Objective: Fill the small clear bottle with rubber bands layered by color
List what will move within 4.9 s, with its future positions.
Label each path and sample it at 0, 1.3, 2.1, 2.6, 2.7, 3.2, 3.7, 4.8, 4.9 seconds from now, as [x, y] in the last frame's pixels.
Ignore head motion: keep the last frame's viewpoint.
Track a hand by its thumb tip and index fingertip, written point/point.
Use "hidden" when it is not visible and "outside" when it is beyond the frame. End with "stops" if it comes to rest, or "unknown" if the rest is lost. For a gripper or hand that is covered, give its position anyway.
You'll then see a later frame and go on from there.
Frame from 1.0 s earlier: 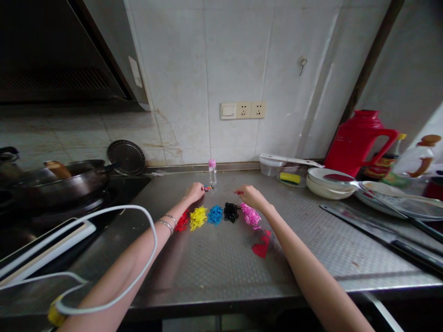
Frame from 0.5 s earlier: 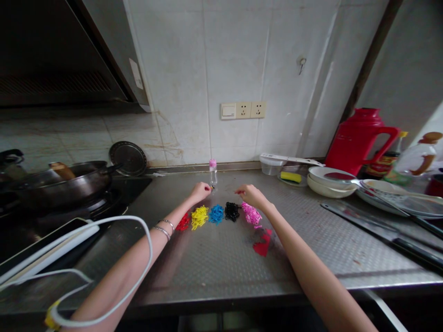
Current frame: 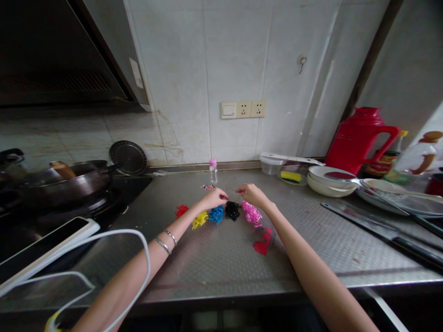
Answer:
left hand: [225, 201]/[229, 200] [189, 193]/[189, 195] [189, 193]/[189, 196] [189, 193]/[189, 195] [189, 193]/[189, 196] [189, 193]/[189, 196] [189, 193]/[189, 196] [212, 188]/[210, 189] [212, 189]/[211, 190]
right hand: [243, 193]/[236, 193] [210, 189]/[206, 187] [210, 187]/[207, 185] [218, 186]/[215, 180] [219, 187]/[217, 181] [245, 194]/[243, 190] [252, 199]/[247, 196] [253, 194]/[249, 194] [253, 194]/[249, 194]

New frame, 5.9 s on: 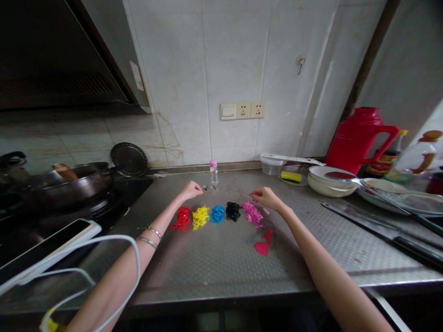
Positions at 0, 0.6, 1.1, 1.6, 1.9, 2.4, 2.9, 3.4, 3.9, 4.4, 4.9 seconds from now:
left hand: [203, 193]/[202, 195] [184, 205]/[185, 207] [188, 197]/[189, 201] [188, 198]/[189, 201] [187, 198]/[188, 201] [187, 198]/[188, 201] [187, 198]/[188, 202] [188, 196]/[188, 200] [203, 191]/[202, 190] stops
right hand: [254, 196]/[249, 196] [254, 197]/[250, 198] [238, 192]/[238, 193] [218, 192]/[218, 193] [213, 192]/[212, 192] [213, 191]/[213, 191] [231, 197]/[227, 196] [242, 197]/[241, 201] [250, 196]/[249, 201] stops

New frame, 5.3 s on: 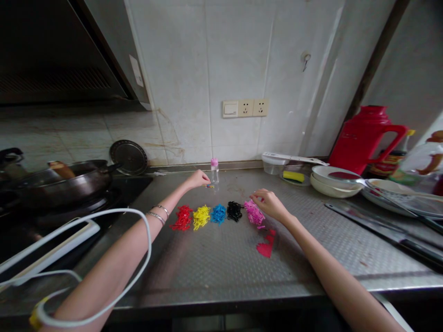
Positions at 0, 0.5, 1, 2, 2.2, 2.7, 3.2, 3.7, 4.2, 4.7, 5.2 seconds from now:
black rubber band: [210, 183] [230, 200] hidden hidden hidden hidden hidden hidden hidden hidden hidden
left hand: [210, 183]/[210, 184] [228, 199]/[229, 199] [211, 189]/[208, 194] [185, 188]/[185, 195] [185, 188]/[185, 195] [185, 188]/[185, 196] [185, 189]/[185, 196] [185, 190]/[185, 196] [185, 190]/[186, 197] [186, 189]/[187, 195] [198, 188]/[199, 183]
right hand: [253, 197]/[252, 201] [254, 197]/[253, 202] [254, 199]/[252, 200] [233, 186]/[230, 184] [221, 188]/[217, 187] [215, 187]/[214, 188] [215, 187]/[213, 187] [208, 195]/[204, 194] [216, 198]/[210, 197] [233, 194]/[229, 193] [235, 195]/[230, 195]

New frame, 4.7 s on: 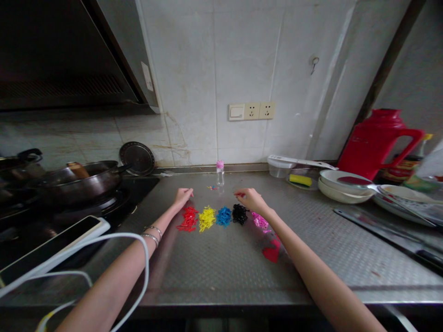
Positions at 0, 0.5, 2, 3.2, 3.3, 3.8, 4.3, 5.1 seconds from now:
yellow rubber band: hidden hidden [211, 184] [219, 197] [216, 197] [207, 208] hidden hidden
left hand: [192, 190]/[193, 196] [203, 190]/[204, 185] [210, 184]/[210, 185] [216, 197]/[217, 197] [213, 197]/[213, 197] [207, 209]/[205, 211] [206, 199]/[202, 205] [205, 192]/[205, 197]
right hand: [238, 196]/[234, 195] [240, 198]/[236, 198] [239, 198]/[233, 196] [224, 203]/[222, 201] [225, 201]/[223, 199] [235, 193]/[234, 192] [264, 207]/[257, 207] [277, 203]/[273, 201]

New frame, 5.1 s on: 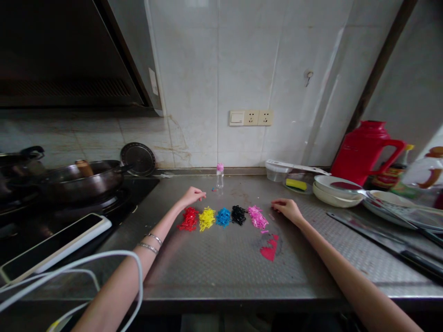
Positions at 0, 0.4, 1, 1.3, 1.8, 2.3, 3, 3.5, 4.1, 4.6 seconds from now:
blue rubber band: hidden hidden hidden hidden [211, 186] [218, 189] [223, 194] [225, 212] hidden hidden
left hand: [206, 193]/[205, 198] [210, 189]/[212, 187] [214, 190]/[214, 192] [213, 189]/[215, 191] [211, 185]/[211, 186] [219, 191]/[219, 191] [221, 197]/[222, 197] [224, 213]/[228, 212] [227, 201]/[227, 200] [208, 201]/[208, 203]
right hand: [274, 205]/[271, 204] [274, 206]/[271, 204] [274, 206]/[271, 205] [274, 206]/[271, 205] [271, 199]/[268, 198] [230, 188]/[227, 186] [229, 194]/[227, 194] [236, 193]/[234, 193] [228, 196]/[227, 197] [230, 198]/[228, 198]

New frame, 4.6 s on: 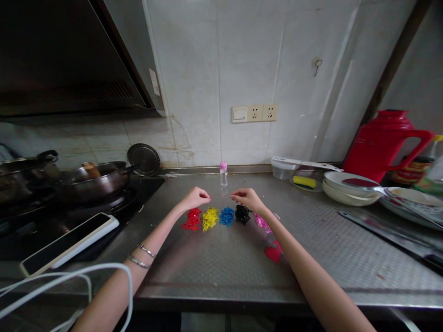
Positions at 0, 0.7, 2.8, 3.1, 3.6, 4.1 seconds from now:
pink bottle cap: [224, 166] [224, 166] [239, 176] [237, 187] [238, 190] [238, 191]
left hand: [211, 200]/[211, 202] [197, 193]/[196, 190] [229, 175]/[227, 174] [224, 182]/[222, 178] [222, 185]/[220, 182] [224, 191]/[221, 184]
right hand: [232, 197]/[231, 197] [233, 198]/[232, 200] [237, 181]/[238, 172] [237, 194]/[235, 183] [240, 194]/[237, 185] [240, 193]/[235, 185]

